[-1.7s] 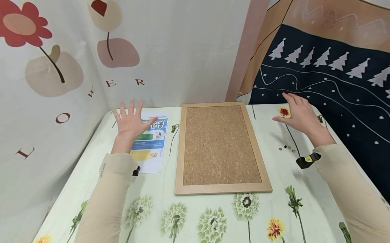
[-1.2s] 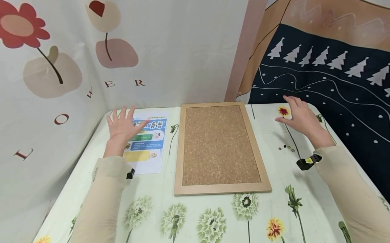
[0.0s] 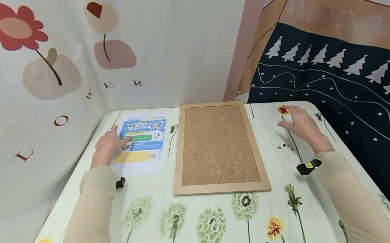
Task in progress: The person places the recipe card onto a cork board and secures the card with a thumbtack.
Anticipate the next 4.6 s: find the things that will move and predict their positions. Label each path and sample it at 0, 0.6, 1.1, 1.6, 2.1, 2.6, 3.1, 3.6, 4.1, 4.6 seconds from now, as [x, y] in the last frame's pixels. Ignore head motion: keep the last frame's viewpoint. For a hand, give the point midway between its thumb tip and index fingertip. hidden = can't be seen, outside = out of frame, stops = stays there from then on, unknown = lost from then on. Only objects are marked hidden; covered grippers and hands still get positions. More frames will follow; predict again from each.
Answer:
colorful printed recipe card: [140, 142] [140, 142] [141, 140] [140, 140] [140, 137] [139, 132] [138, 127] [139, 124] [143, 118] [154, 119]
left hand: [118, 132] [115, 138] [108, 139] [107, 135] [106, 132] [104, 127] [103, 123] [102, 119] [105, 115] [117, 118]
right hand: [277, 115] [278, 119] [277, 121] [278, 125] [279, 127] [280, 130] [279, 136] [279, 140] stops

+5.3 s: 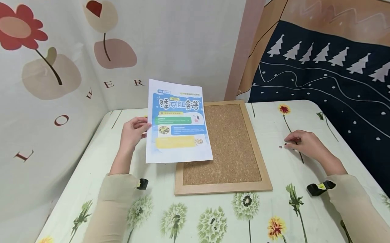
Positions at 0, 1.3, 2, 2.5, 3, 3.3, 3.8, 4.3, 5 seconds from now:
colorful printed recipe card: [178, 124] [207, 135] [213, 139] [216, 140] stops
left hand: [143, 122] [175, 131] [181, 135] [184, 137] [185, 137] [183, 133] [186, 144] stops

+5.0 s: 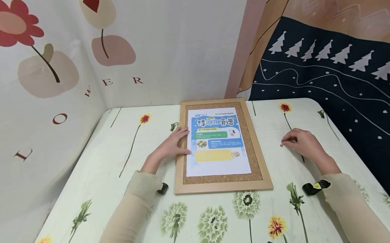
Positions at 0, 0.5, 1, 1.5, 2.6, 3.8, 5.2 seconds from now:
black thumbtack: [283, 142] [283, 140] [281, 138] [280, 138] [274, 136] [250, 126] [217, 110]
right hand: [279, 143] [280, 142] [279, 140] [277, 138] [270, 135] [246, 126] [212, 110]

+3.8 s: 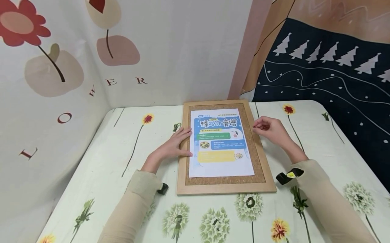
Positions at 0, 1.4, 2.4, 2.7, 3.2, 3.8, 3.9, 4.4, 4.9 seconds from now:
black thumbtack: [254, 128] [220, 111] [215, 109] stops
right hand: [249, 127] [215, 111] [210, 109] stops

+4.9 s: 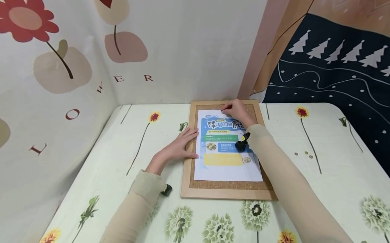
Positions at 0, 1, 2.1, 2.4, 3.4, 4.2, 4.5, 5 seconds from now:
right hand: [217, 111] [217, 110] [217, 111] [217, 110] [243, 105] [260, 112] [266, 114] [274, 117]

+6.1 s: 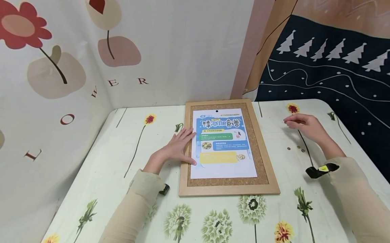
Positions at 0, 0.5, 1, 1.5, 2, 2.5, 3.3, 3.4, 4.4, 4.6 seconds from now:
brass thumbtack: [303, 150] [303, 150] [303, 150] [303, 150] [303, 150] [303, 150] [303, 150] [303, 150] [305, 144] [304, 141]
right hand: [281, 121] [288, 125] [293, 130] [295, 135] [295, 139] [295, 146] [299, 149] [298, 149] [302, 143] [300, 140]

